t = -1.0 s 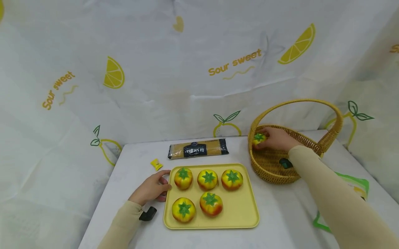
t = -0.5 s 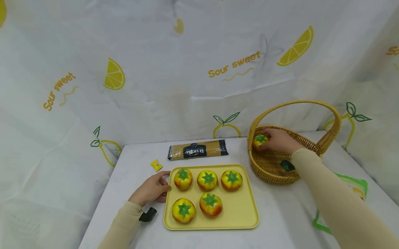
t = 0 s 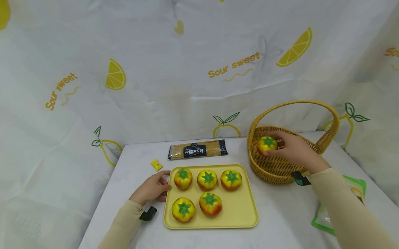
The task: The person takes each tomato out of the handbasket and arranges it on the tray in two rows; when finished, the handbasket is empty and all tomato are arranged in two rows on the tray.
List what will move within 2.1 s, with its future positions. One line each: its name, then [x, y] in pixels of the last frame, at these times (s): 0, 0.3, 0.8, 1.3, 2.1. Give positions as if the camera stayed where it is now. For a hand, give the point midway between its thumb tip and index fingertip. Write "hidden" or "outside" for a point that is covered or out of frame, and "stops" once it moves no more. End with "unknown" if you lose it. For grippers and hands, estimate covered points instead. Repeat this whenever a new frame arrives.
yellow-red tomato with green top: [267, 145] [262, 155] [244, 182] [238, 200] [237, 202]
right hand: [270, 144] [266, 155] [248, 182] [240, 201] [240, 204]

